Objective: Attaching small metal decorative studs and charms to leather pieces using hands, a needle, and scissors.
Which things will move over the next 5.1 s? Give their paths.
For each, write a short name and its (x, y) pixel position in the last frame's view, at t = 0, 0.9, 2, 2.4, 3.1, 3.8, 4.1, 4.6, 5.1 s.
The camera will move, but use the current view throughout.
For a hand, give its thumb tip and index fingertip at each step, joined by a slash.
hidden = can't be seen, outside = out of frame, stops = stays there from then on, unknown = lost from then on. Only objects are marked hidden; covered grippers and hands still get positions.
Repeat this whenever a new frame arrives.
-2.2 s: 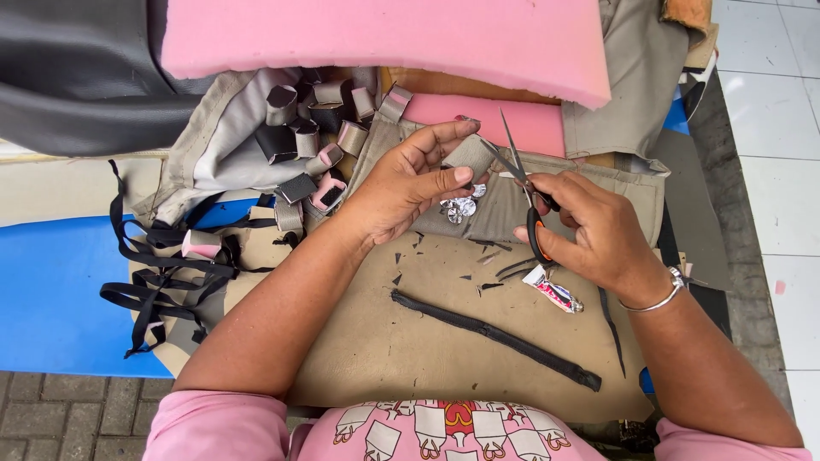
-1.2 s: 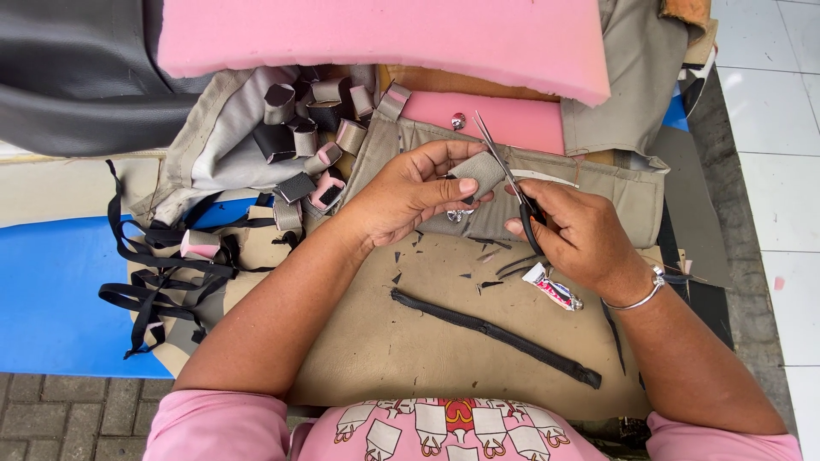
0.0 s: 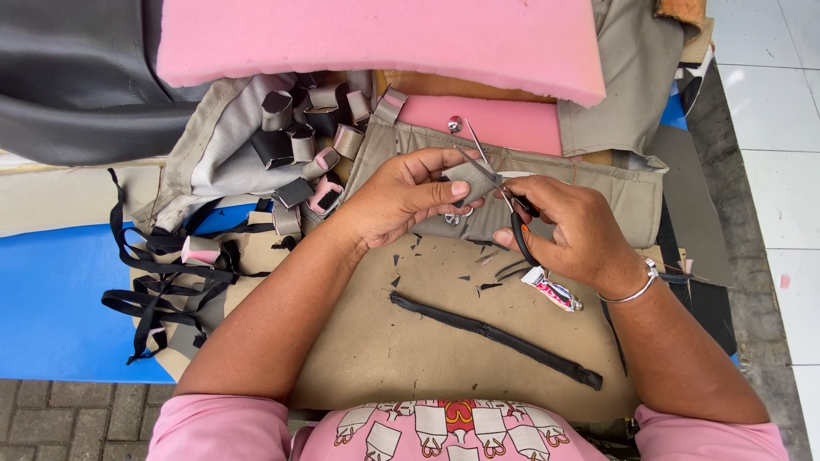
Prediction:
scissors with black and orange handles: (506, 195) (521, 169) (508, 174) (509, 177) (505, 179) (508, 171) (511, 172) (523, 167) (506, 171)
small grey leather sleeve: (469, 182) (455, 154) (457, 166) (462, 173) (457, 170) (452, 146) (463, 163) stops
left hand: (465, 191)/(478, 159) (450, 165)/(460, 129) (460, 172)/(467, 140) (466, 181)/(472, 148) (463, 178)/(468, 146) (440, 153)/(452, 121) (450, 163)/(469, 139) (450, 167)/(467, 144) (442, 156)/(465, 143)
right hand: (498, 227)/(501, 193) (500, 206)/(510, 161) (499, 208)/(501, 173) (498, 212)/(499, 175) (494, 211)/(497, 176) (492, 211)/(498, 170) (492, 207)/(496, 172) (502, 201)/(504, 166) (495, 209)/(499, 173)

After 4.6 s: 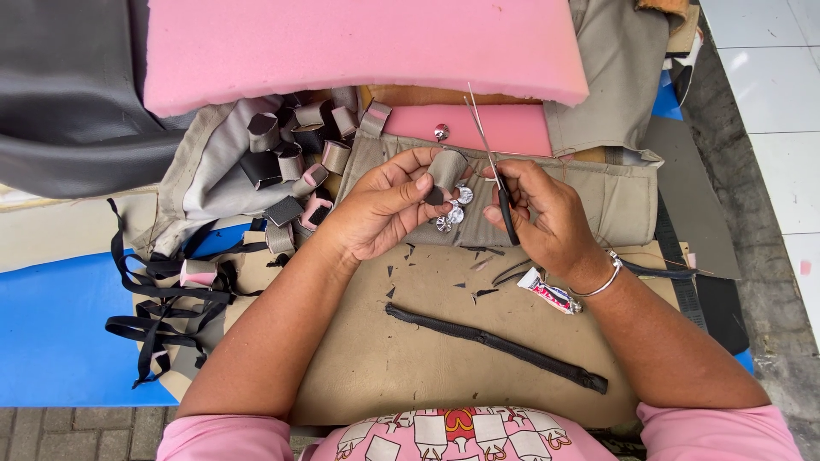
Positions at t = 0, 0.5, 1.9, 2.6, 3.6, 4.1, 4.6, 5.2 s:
scissors with black and orange handles: (496, 177) (480, 182) (479, 165) (563, 143) (542, 151) stops
small grey leather sleeve: (443, 174) (442, 174) (417, 155) hidden (294, 137) stops
small grey and black leather sleeve: hidden hidden hidden hidden (392, 152) (418, 157) stops
left hand: (431, 179)/(449, 154) (424, 168)/(448, 153) (427, 168)/(410, 132) (299, 156)/(287, 126) (392, 179)/(370, 122) (420, 194)/(382, 113) (392, 162)/(384, 132) (413, 181)/(381, 114)
right hand: (487, 208)/(488, 174) (481, 216)/(482, 180) (489, 199)/(491, 156) (561, 173)/(576, 153) (400, 162)/(393, 128) (437, 152)/(426, 135) (424, 175)/(422, 127) (427, 170)/(422, 137)

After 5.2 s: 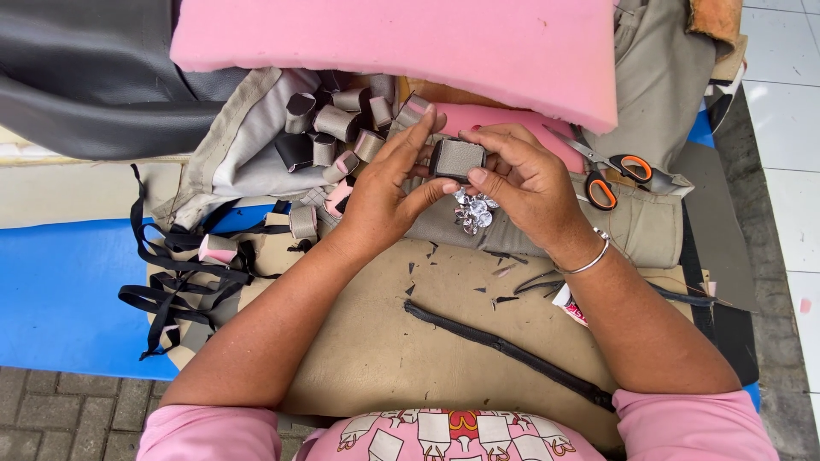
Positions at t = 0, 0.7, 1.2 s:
left hand: (455, 182)/(433, 111) (459, 193)/(435, 119) (441, 173)/(425, 139)
right hand: (471, 173)/(469, 138) (470, 176)/(476, 124) (518, 140)/(507, 122)

